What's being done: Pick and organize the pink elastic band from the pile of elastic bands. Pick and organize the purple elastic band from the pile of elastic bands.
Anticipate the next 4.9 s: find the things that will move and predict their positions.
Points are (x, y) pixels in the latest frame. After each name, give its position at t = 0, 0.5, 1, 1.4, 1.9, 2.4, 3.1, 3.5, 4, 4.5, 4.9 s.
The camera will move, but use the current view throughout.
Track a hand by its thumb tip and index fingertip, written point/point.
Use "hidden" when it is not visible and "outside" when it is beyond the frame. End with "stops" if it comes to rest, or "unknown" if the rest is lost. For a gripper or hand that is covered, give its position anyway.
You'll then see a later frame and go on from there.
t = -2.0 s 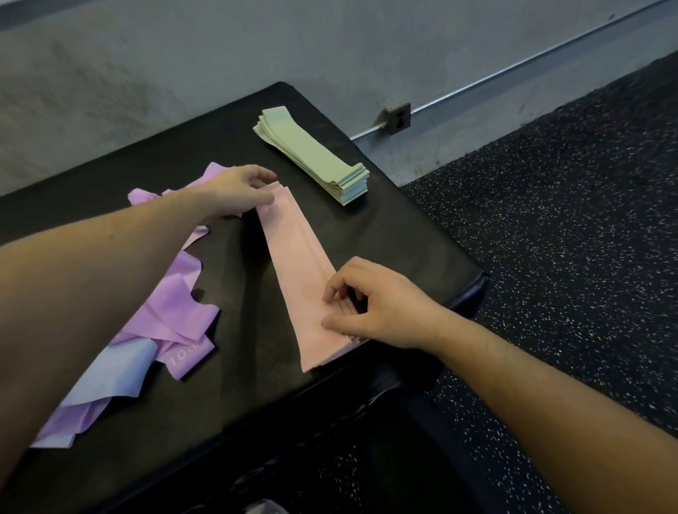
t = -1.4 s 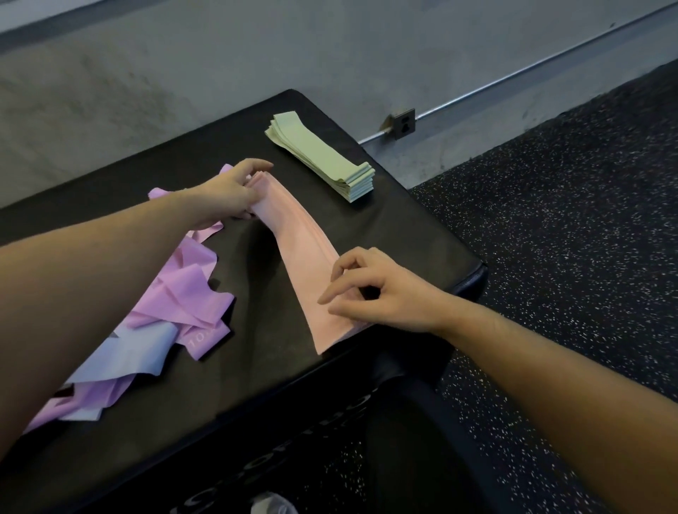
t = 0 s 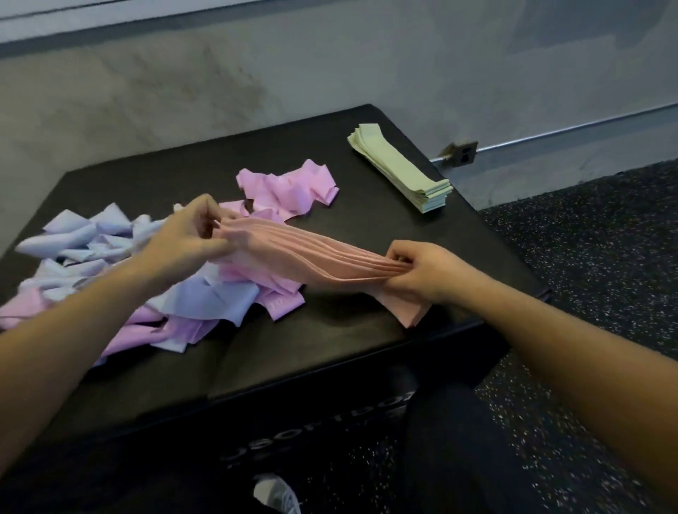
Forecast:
stack of peach-pink elastic bands: (312, 258) (297, 297) (308, 305) (314, 292) (332, 238) (367, 201) (355, 175) stops
purple elastic band: (309, 184) (309, 184) (309, 184) (309, 184) (309, 184) (309, 184) (309, 184) (309, 184) (309, 184) (296, 187) (260, 206)
left hand: (239, 247)/(230, 228) (216, 327)/(241, 283) (225, 332)/(242, 308) (214, 316)/(232, 294) (233, 196)/(267, 173) (299, 154)/(329, 131) (326, 141)/(340, 124) (325, 142)/(325, 123) (290, 228)/(290, 210) (262, 244)/(259, 234) (261, 246)/(239, 194)
right hand: (383, 283)/(386, 276) (369, 287)/(347, 257) (405, 287)/(372, 266) (408, 280)/(384, 257) (442, 303)/(405, 269) (431, 256)/(425, 240) (378, 205)/(365, 197) (370, 216)/(362, 200) (327, 222)/(315, 206) (318, 199)/(311, 186) (271, 208)/(250, 188)

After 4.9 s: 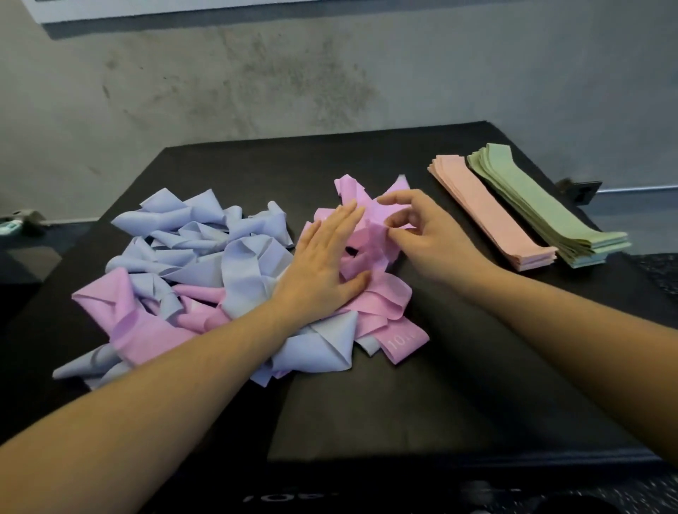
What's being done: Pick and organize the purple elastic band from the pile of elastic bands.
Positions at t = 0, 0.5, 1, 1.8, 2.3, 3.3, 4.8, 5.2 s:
purple elastic band: (381, 225) (455, 291) (470, 320) (659, 360) outside hidden hidden hidden
left hand: (369, 271)/(359, 207) (365, 268)/(369, 253) (363, 260)/(359, 240) (620, 386)/(588, 381) (672, 397)/outside unknown
right hand: (397, 231)/(380, 203) (461, 257)/(457, 250) (485, 334)/(484, 331) outside/(615, 321) outside/(670, 511) unknown

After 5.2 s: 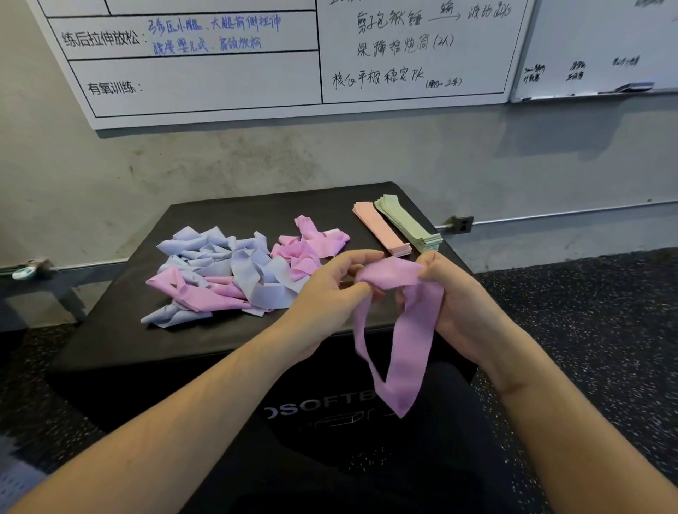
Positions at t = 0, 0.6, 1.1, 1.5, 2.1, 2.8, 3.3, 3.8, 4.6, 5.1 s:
purple elastic band: (408, 323) (388, 339) (392, 310) (386, 314) (372, 276) stops
purple elastic band: (305, 265) (305, 265) (305, 265) (305, 265) (305, 265) (305, 265) (305, 265) (320, 264) (331, 218) (335, 186)
left hand: (366, 286)/(383, 253) (374, 281)/(377, 277) (366, 280)/(387, 263) (372, 244)/(385, 247) unknown
right hand: (416, 277)/(426, 276) (388, 284)/(368, 293) (398, 272)/(399, 270) (382, 275)/(393, 261) (381, 307)/(382, 289) (382, 320)/(379, 315) (380, 286)/(375, 279) (331, 288)/(331, 286) (361, 216)/(352, 207) (346, 194)/(342, 192)

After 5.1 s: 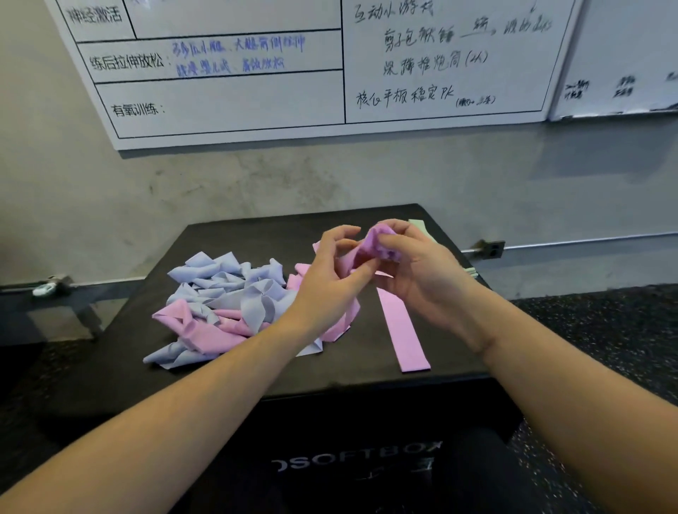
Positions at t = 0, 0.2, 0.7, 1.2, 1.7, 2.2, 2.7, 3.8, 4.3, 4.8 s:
purple elastic band: (368, 246) (358, 292) (352, 364) (344, 391) (399, 407) (390, 405) (400, 372) (415, 268) (420, 269) (420, 279)
left hand: (375, 260)/(362, 235) (364, 244)/(373, 247) (365, 272)/(366, 282) (366, 298)/(367, 291) (378, 339)/(386, 332) (354, 302)/(376, 299) (376, 296)/(392, 289) (374, 228)/(377, 229) (382, 243)/(382, 243) (385, 261)/(385, 262)
right hand: (375, 237)/(370, 233) (362, 244)/(361, 250) (388, 234)/(385, 239) (385, 303)/(384, 304) (424, 289)/(429, 281) (415, 347)/(415, 314) (407, 301)/(413, 311) (428, 348)/(431, 336) (429, 358)/(424, 354) (416, 366)/(415, 365)

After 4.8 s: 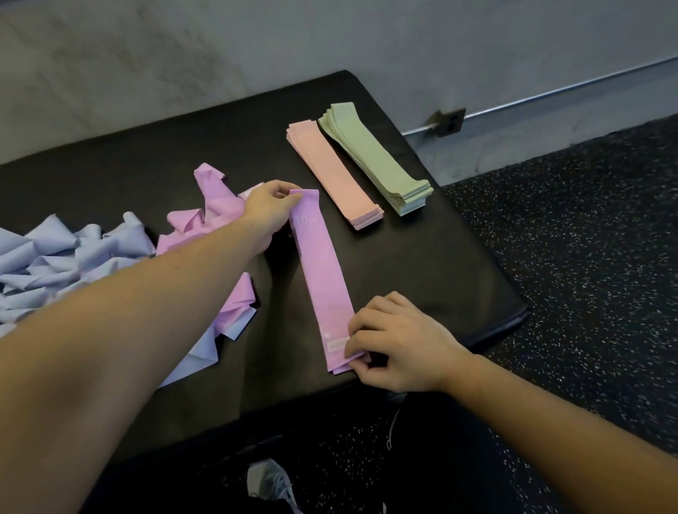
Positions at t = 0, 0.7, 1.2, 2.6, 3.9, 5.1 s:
purple elastic band: (323, 276) (297, 309) hidden hidden hidden hidden
purple elastic band: (235, 302) (235, 302) (235, 302) (259, 306) (241, 415) (285, 453)
left hand: (298, 189)/(299, 189) (247, 225)/(256, 218) (190, 330)/(176, 307) (165, 308)/(170, 299) (150, 498)/outside outside
right hand: (352, 361)/(352, 356) (353, 347)/(350, 336) (315, 304)/(299, 295) (231, 294)/(200, 303) outside outside

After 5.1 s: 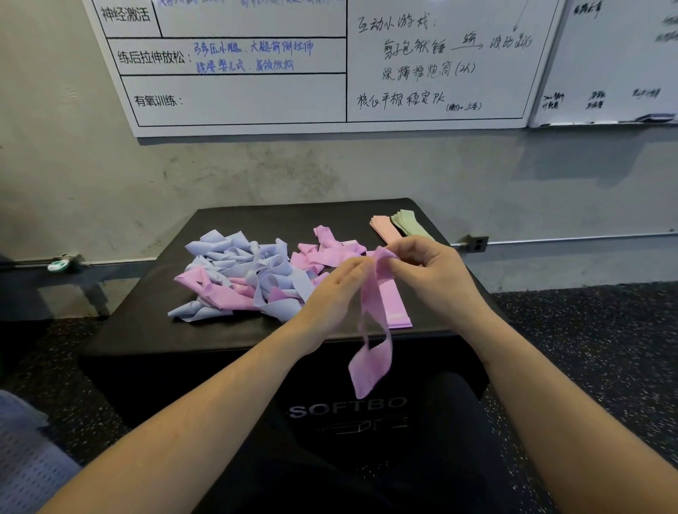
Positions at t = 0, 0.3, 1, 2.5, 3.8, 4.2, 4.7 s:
purple elastic band: (374, 318) (382, 328) (387, 325) (390, 329) (399, 258) (389, 262) (386, 284)
left hand: (376, 254)/(388, 258) (388, 275)/(399, 277) (387, 273)/(396, 272) (375, 266)/(390, 259) (392, 205)/(393, 206) (377, 209)/(375, 210) (375, 243)/(372, 241)
right hand: (384, 262)/(381, 255) (395, 261)/(386, 254) (400, 265)/(396, 261) (402, 301)/(403, 268) (403, 297)/(403, 288) (408, 306)/(407, 293) (401, 323)/(397, 315)

